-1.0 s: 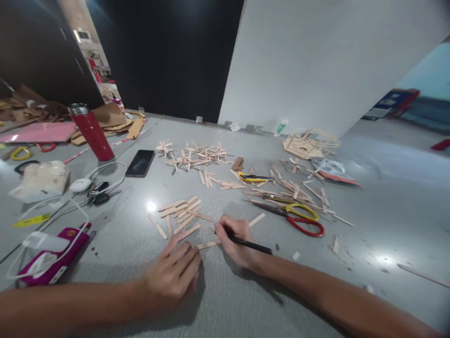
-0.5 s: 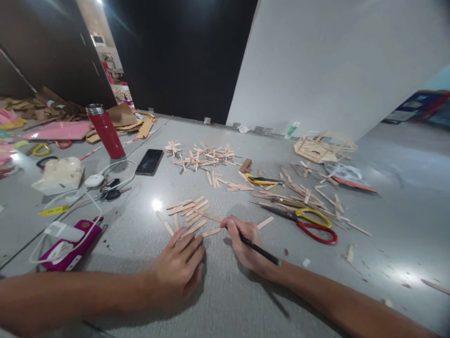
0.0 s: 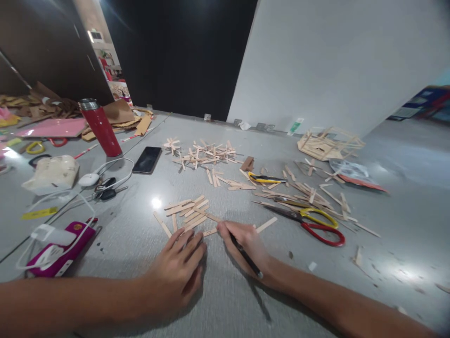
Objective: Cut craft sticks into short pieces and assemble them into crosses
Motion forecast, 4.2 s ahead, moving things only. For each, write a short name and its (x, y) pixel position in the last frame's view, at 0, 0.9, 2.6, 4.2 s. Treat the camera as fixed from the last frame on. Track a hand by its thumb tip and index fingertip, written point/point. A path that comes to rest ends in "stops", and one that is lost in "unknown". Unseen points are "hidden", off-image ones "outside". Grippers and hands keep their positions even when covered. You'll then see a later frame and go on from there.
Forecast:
black pen: (245, 254) (229, 241) (211, 214) (211, 214)
scissors with red and yellow handles: (299, 217) (299, 217) (299, 217) (280, 308)
wooden craft stick with pen marks: (212, 231) (212, 231) (212, 231) (240, 228)
left hand: (197, 265)/(207, 248) (197, 263)/(205, 253) (190, 247)/(197, 248) (228, 235)/(222, 257)
right hand: (221, 224)/(228, 243) (225, 221)/(218, 206) unknown

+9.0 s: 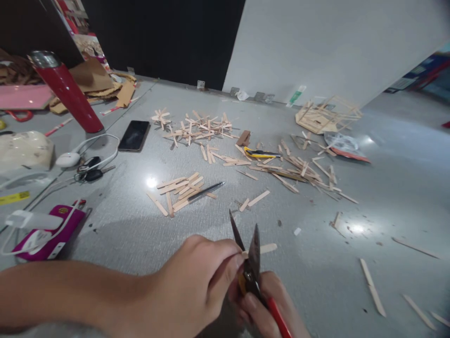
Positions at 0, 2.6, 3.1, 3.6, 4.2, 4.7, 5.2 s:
scissors with red and yellow handles: (252, 280) (254, 281) (254, 279) (257, 276) (262, 272) (283, 245) (277, 257)
wooden craft stick with pen marks: (250, 253) (253, 258) (252, 256) (252, 253) (252, 235) (239, 235) (240, 261)
left hand: (234, 259)/(229, 290) (242, 265)/(235, 299) (240, 262)/(228, 295) (246, 258)/(237, 293) (240, 235)/(232, 268) (229, 242)/(233, 262) (233, 262)/(231, 287)
right hand: (241, 289)/(234, 309) (248, 291)/(232, 297) (246, 293)/(235, 302) unknown

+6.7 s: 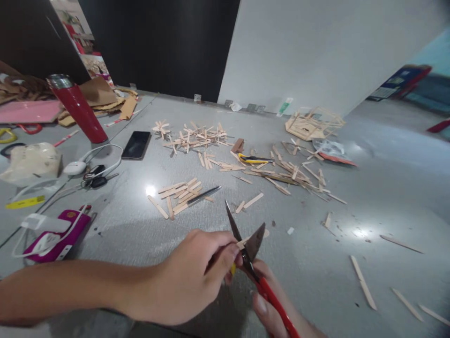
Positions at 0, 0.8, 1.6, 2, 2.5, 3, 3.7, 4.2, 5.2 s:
scissors with red and yellow handles: (247, 262) (248, 270) (246, 270) (246, 273) (246, 275) (247, 274) (247, 278) stops
wooden craft stick with pen marks: (244, 243) (244, 252) (241, 256) (240, 258) (242, 258) (242, 256) (240, 259) stops
left hand: (238, 245)/(231, 274) (238, 254)/(238, 284) (235, 257)/(234, 291) (236, 260)/(237, 294) (237, 263)/(242, 306) (240, 261)/(241, 303) (240, 264)/(237, 309) (240, 267)/(232, 310) (248, 267)/(231, 310)
right hand: (246, 300)/(229, 271) (238, 283)/(227, 266) (242, 282)/(224, 304) (240, 281)/(224, 287) (235, 283)/(216, 295) (244, 300)/(215, 270) (237, 286)/(233, 296) (235, 282)/(224, 302) (242, 290)/(227, 298)

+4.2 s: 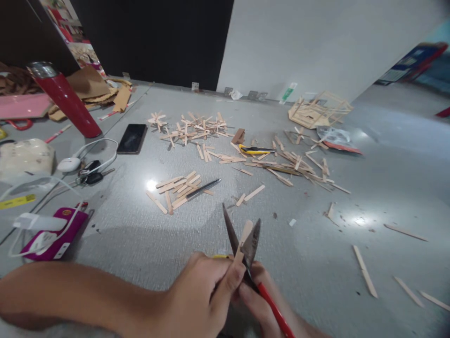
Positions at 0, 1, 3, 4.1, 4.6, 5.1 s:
wooden craft stick with pen marks: (240, 253) (242, 256) (260, 267) (256, 266) stops
left hand: (241, 263)/(233, 305) (249, 264)/(232, 307) (270, 268)/(253, 252) (271, 262)/(250, 252) (277, 273)/(246, 252) (275, 271)/(248, 252)
right hand: (236, 278)/(224, 297) (243, 285)/(228, 292) (271, 311)/(208, 297) (236, 266)/(211, 290) (236, 292)/(210, 292) unknown

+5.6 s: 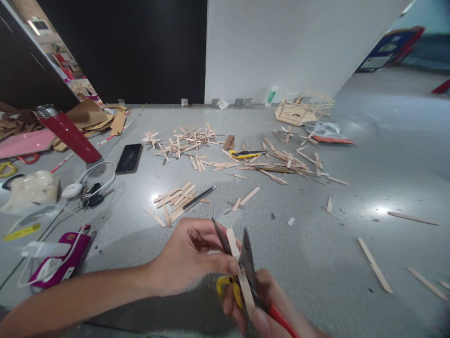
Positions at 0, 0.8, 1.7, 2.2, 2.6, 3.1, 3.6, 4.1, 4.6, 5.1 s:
scissors with red and yellow handles: (247, 283) (247, 282) (247, 280) (247, 279) (251, 267) (242, 271) (244, 273) (242, 277) (250, 277) (250, 285)
wooden craft stick with pen marks: (240, 271) (240, 272) (240, 265) (237, 260) (193, 194) (226, 228) (238, 251) (238, 256) (237, 265) (240, 274)
left hand: (256, 276)/(235, 263) (260, 284)/(237, 263) (250, 259)/(238, 255) (247, 248)/(234, 246) (195, 187)/(190, 198) (230, 242)/(231, 210) (232, 258)/(235, 225) (232, 263)/(239, 231) (235, 251)/(205, 199) (253, 282)/(250, 241)
right hand: (237, 302)/(224, 311) (244, 301)/(228, 322) (246, 306)/(211, 313) (260, 303)/(219, 308) (258, 291)/(231, 289) (249, 296)/(228, 294) (244, 315)/(226, 286) (238, 301)/(220, 302) (252, 297)/(226, 305) (265, 312)/(218, 316)

